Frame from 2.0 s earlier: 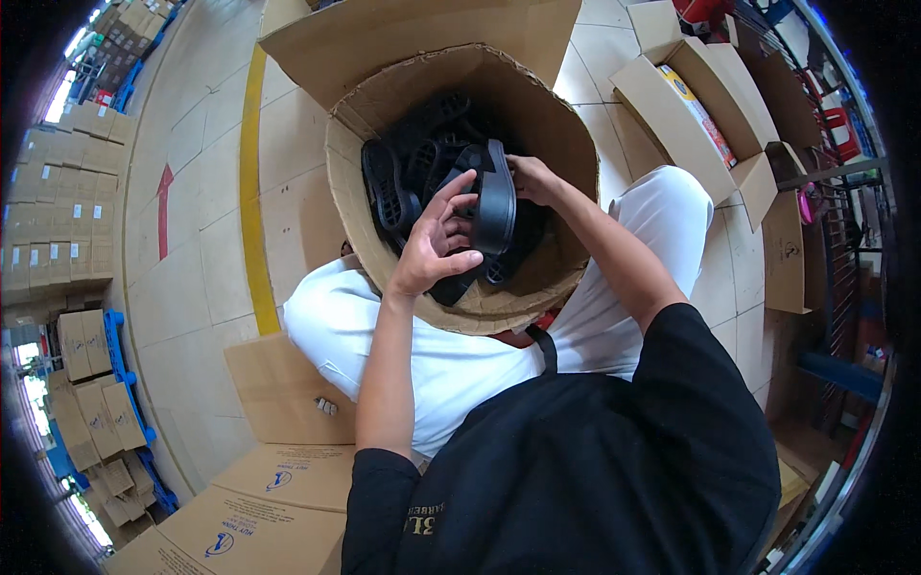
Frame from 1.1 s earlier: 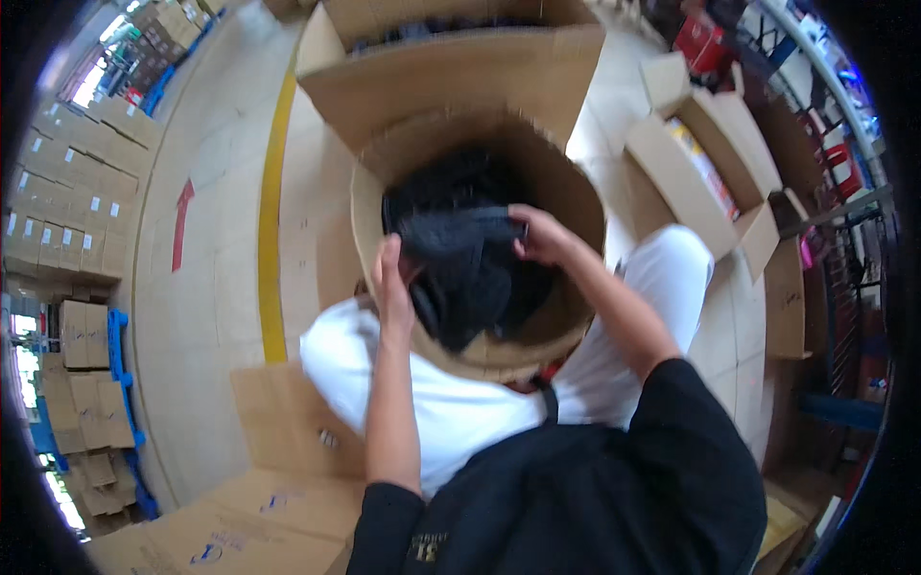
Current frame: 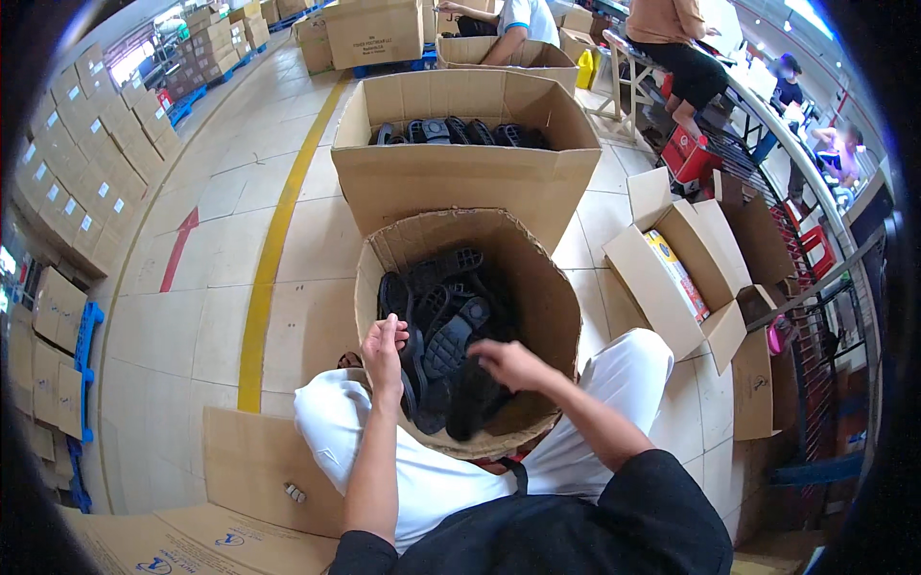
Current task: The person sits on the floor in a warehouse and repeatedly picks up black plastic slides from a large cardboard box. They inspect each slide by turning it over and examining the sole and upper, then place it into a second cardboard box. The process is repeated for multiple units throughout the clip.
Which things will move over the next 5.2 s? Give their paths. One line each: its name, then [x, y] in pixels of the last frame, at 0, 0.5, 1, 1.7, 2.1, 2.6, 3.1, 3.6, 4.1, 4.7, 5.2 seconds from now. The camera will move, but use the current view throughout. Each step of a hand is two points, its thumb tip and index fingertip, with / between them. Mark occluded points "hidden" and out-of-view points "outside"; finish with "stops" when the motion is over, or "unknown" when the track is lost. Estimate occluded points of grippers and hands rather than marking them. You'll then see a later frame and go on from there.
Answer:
black plastic slide sole: [394, 306] [394, 306] [394, 306] [394, 306] [388, 308] [451, 304] [514, 338] [458, 329] [474, 364] hidden hidden
left hand: [389, 316]/[400, 324] [393, 318]/[402, 327] [399, 318]/[406, 325] [358, 327]/[369, 332] [376, 325]/[381, 327] [452, 356]/[439, 315] [486, 386]/[490, 338] [404, 322]/[421, 316] [348, 317]/[377, 312] [374, 321]/[387, 321] [363, 327]/[375, 327]
right hand: [484, 363]/[475, 355] [475, 359]/[465, 352] [458, 191]/[457, 157] [428, 358]/[444, 351] [414, 345]/[415, 349] [486, 310]/[479, 309] [530, 292]/[526, 283] [498, 313]/[490, 332] [496, 285]/[487, 288] [480, 215]/[479, 214] [448, 363]/[461, 364]

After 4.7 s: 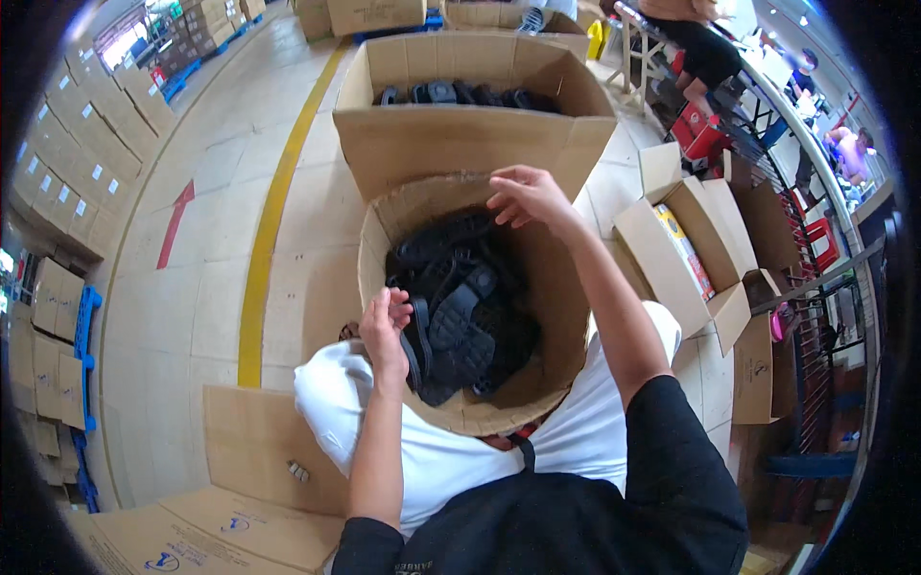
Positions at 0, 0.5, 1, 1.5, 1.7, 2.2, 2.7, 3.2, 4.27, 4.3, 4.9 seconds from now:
black plastic slide sole: [460, 306] [460, 306] [463, 319] [471, 299] [495, 317] [509, 333] [493, 325] [456, 299] [505, 238] [507, 223] [497, 342]
left hand: [381, 291]/[395, 291] [369, 298]/[382, 298] [399, 292]/[410, 294] [435, 322]/[440, 285] [480, 365]/[478, 298] [497, 393]/[503, 321] [482, 348]/[474, 295] [392, 294]/[410, 287] [369, 293]/[408, 291] [370, 293]/[408, 292] [361, 294]/[393, 292]
right hand: [495, 182]/[493, 180] [454, 333]/[467, 334] [472, 299]/[471, 301] [515, 308]/[534, 255] [523, 291]/[519, 280] [524, 290]/[515, 283] [505, 304]/[497, 296] [521, 291]/[497, 300] [556, 181]/[544, 174] [564, 155]/[550, 147] [509, 261]/[497, 259]

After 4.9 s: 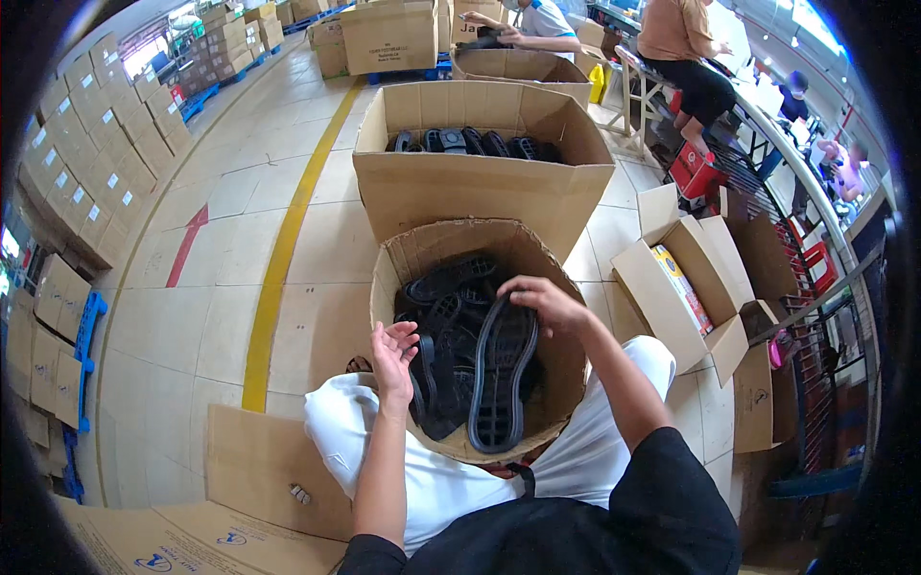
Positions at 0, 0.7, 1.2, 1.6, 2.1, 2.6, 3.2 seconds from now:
black plastic slide sole: [479, 386] [479, 386] [477, 395] [467, 387] [465, 366] [507, 348] [525, 354]
left hand: [374, 325]/[405, 325] [381, 325]/[407, 327] [387, 325]/[408, 328] [396, 330]/[414, 335] [440, 336]/[444, 338] [476, 351]/[493, 340] [487, 382]/[500, 338]
right hand: [514, 299]/[503, 298] [502, 238]/[496, 238] [485, 388]/[506, 384] [480, 391]/[492, 371] [466, 369]/[470, 364] [551, 290]/[537, 274] [566, 285]/[553, 286]

